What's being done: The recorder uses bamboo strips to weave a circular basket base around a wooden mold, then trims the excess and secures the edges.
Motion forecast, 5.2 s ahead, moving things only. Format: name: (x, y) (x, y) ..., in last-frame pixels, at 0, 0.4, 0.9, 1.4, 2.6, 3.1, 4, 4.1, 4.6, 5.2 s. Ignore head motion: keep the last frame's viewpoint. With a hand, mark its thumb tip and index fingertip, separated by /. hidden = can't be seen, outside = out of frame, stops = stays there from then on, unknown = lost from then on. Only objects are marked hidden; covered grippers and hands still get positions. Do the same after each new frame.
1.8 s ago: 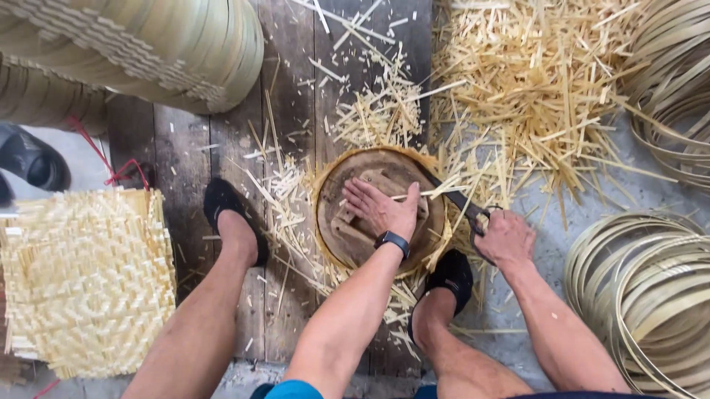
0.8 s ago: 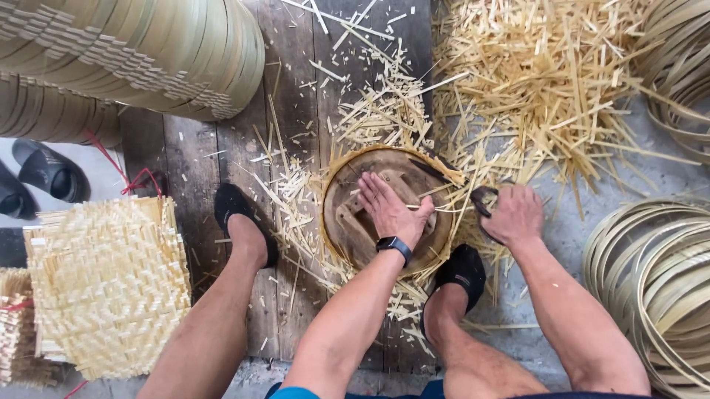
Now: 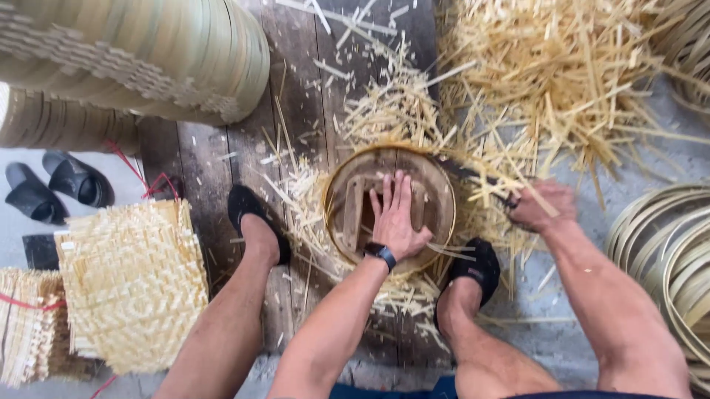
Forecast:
black scissors: (494, 186) (456, 182) (449, 178) (441, 168) (452, 175) (444, 178) (461, 188) (449, 178) (443, 171) (435, 173)
round wooden mold: (392, 208) (390, 216) (390, 221) (386, 212) (389, 219) (383, 220) (380, 222) (380, 217) stops
round woven bamboo tray: (392, 208) (390, 216) (390, 221) (386, 212) (389, 219) (383, 220) (380, 222) (380, 217) stops
left hand: (423, 233)/(400, 177) (422, 238)/(402, 180) (414, 251)/(423, 201) (394, 249)/(426, 222) (408, 264)/(406, 211) (380, 274)/(401, 224) (413, 246)/(398, 192) (416, 250)/(400, 194) (400, 259)/(413, 205) (423, 233)/(383, 198)
right hand: (511, 197)/(526, 201) (472, 205)/(497, 186) (467, 198)/(491, 181) (466, 192)/(487, 172) (481, 194)/(494, 185) (470, 192)/(485, 184) (480, 196)/(498, 188) (467, 194)/(479, 180) (468, 186)/(487, 175) (459, 192)/(476, 173)

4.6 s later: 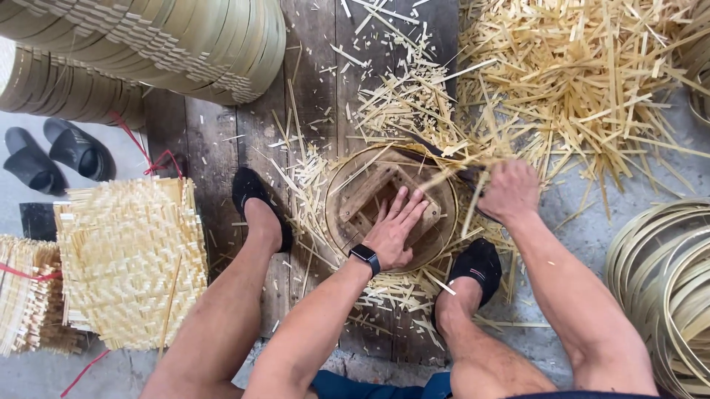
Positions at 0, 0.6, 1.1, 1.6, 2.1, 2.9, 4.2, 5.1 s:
black scissors: (457, 168) (448, 169) (454, 175) (532, 164) (556, 188) (537, 183) stops
round woven bamboo tray: (392, 207) (388, 207) (390, 212) (392, 214) (393, 212) (395, 216) (393, 207) (412, 188)
left hand: (408, 254)/(426, 200) (433, 230)/(395, 192) (423, 254)/(403, 202) (413, 264)/(410, 210) (415, 262)/(410, 208) (439, 164)/(428, 160) (332, 216)/(332, 220) (399, 250)/(397, 252)
right hand: (481, 185)/(501, 175) (472, 191)/(491, 172) (467, 196)/(496, 179) (532, 194)/(561, 205) (538, 211)/(563, 223) (457, 217)/(461, 217) (449, 231)/(457, 223) (464, 225)/(468, 226)

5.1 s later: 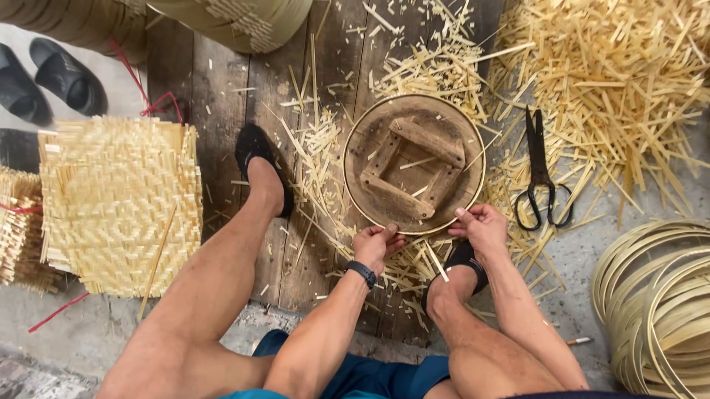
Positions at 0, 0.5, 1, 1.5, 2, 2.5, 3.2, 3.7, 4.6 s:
round wooden mold: (414, 165) (396, 153) (488, 201) (389, 149) stops
round woven bamboo tray: (414, 165) (384, 155) (396, 109) (387, 157) (415, 162) (440, 75) outside hidden hidden
square woven bamboo mat: (122, 206) (122, 206) (122, 206) (122, 206) (122, 206) (122, 206) (122, 206) (122, 206) (109, 140)
left hand: (393, 225)/(390, 228) (374, 205)/(356, 199) (343, 120)/(346, 110) (319, 84)/(329, 105) (451, 170)/(440, 140) (363, 144)/(372, 138) outside unknown
right hand: (460, 207)/(464, 209) (380, 167)/(396, 140) (530, 213)/(505, 183) (471, 212)/(446, 212) (469, 224)/(469, 228) (478, 209)/(480, 211) (481, 212)/(478, 213) (486, 213)/(485, 213) (480, 192)/(483, 192)

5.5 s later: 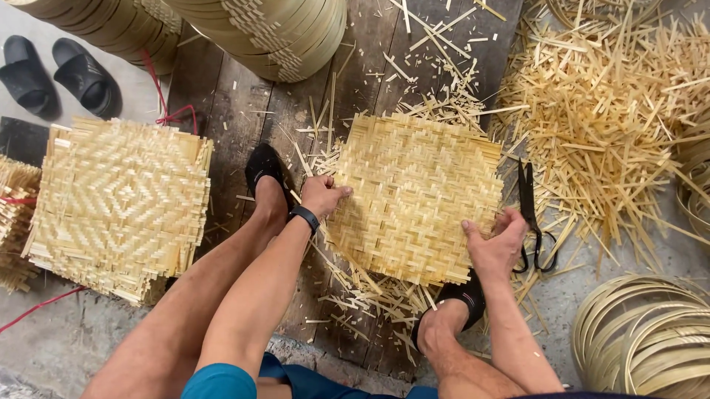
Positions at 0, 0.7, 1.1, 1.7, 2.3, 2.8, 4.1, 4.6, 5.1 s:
square woven bamboo mat: (414, 197) (450, 189) (421, 183) (418, 174) stops
thin bamboo hoop: hidden hidden hidden outside outside outside (500, 319) (488, 302) (483, 237)
left hand: (349, 189)/(332, 196) (409, 228)/(407, 234) (393, 215)/(390, 174) (425, 250)/(419, 195) (426, 248)/(422, 199) (425, 247)/(422, 198) (454, 221)/(462, 257) (435, 196)/(427, 226) (345, 142)/(376, 152)
right hand: (461, 222)/(497, 209) (410, 225)/(417, 190) (416, 226)/(425, 193) outside outside outside (491, 250)/(552, 247) (532, 231)/(560, 216) (698, 189)/(650, 232)

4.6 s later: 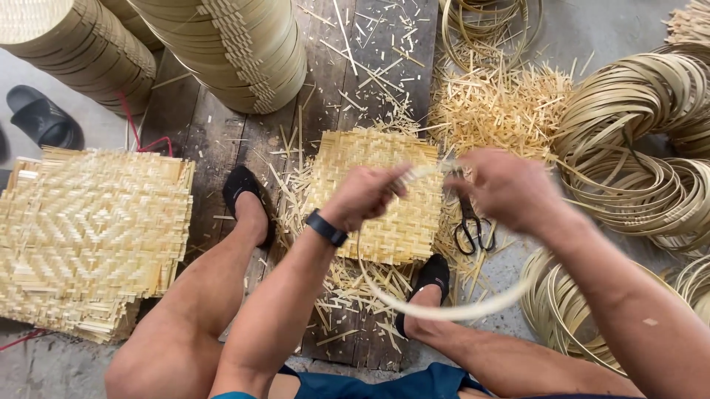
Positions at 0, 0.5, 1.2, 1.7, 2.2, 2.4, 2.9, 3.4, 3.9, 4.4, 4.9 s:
square woven bamboo mat: (372, 195) (372, 195) (372, 195) (372, 195) (372, 195) (372, 195) (372, 195) (372, 195) (378, 174) (369, 197) (366, 205)
thin bamboo hoop: (446, 242) (434, 196) (387, 157) (366, 184) (366, 182) (367, 186) (367, 188) (363, 194) (375, 176) (369, 196) (366, 206)
left hand: (398, 162)/(394, 189) (329, 129)/(351, 137) (298, 135)/(311, 143) (310, 182)/(305, 171) (311, 180)/(306, 173) (310, 184)/(304, 178) (311, 191)/(306, 184) (308, 194)/(303, 188) (375, 133)/(378, 130) (369, 144)/(370, 149) (355, 143)/(347, 154)
right hand: (464, 171)/(478, 165) (544, 136)/(529, 166) (468, 162)/(462, 160) (419, 191)/(423, 174) (419, 193)/(424, 188) (420, 190)/(424, 185) (420, 200)/(425, 194) (416, 203)/(422, 198) (339, 231)/(343, 192) (387, 144)/(385, 146) (406, 165)/(405, 185)

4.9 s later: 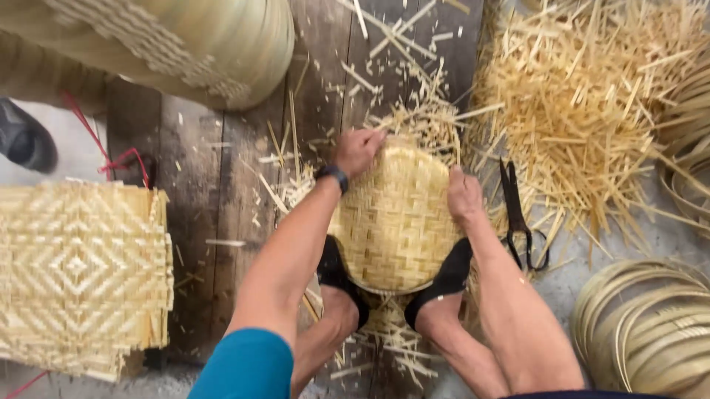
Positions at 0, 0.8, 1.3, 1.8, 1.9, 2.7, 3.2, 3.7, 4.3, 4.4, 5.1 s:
black scissors: (516, 219) (516, 219) (516, 219) (516, 219) (516, 219) (502, 260) (470, 233) (469, 230) (453, 219) (454, 216) (469, 229)
round wooden mold: hidden hidden hidden (402, 239) (399, 254) (388, 242) (387, 246) (388, 249) (392, 249) (392, 250) (385, 251)
square woven bamboo mat: (399, 219) (389, 217) (390, 222) (402, 239) (399, 253) (388, 242) (387, 246) (388, 249) (393, 250) (392, 250) (385, 251)
thin bamboo hoop: (399, 222) (389, 222) (390, 226) (402, 239) (399, 253) (388, 242) (387, 246) (388, 249) (392, 249) (391, 250) (384, 251)
left hand: (384, 142)/(375, 151) (292, 209)/(294, 212) (304, 198)/(311, 204) (298, 204)/(322, 201) (307, 208)/(331, 207) (431, 264)/(424, 220) (422, 274)/(420, 225) (410, 290)/(433, 244) (390, 295)/(435, 266) (388, 295)/(435, 267) (409, 294)/(399, 241)
right hand: (456, 170)/(453, 191) (641, 253)/(628, 265) (469, 223)/(453, 223) (504, 223)/(468, 226) (491, 236)/(458, 227) (490, 287)/(510, 284) (487, 256)/(501, 260) (490, 247)/(505, 245) (476, 249)/(500, 236) (474, 245)/(496, 234) (490, 240)/(502, 245)

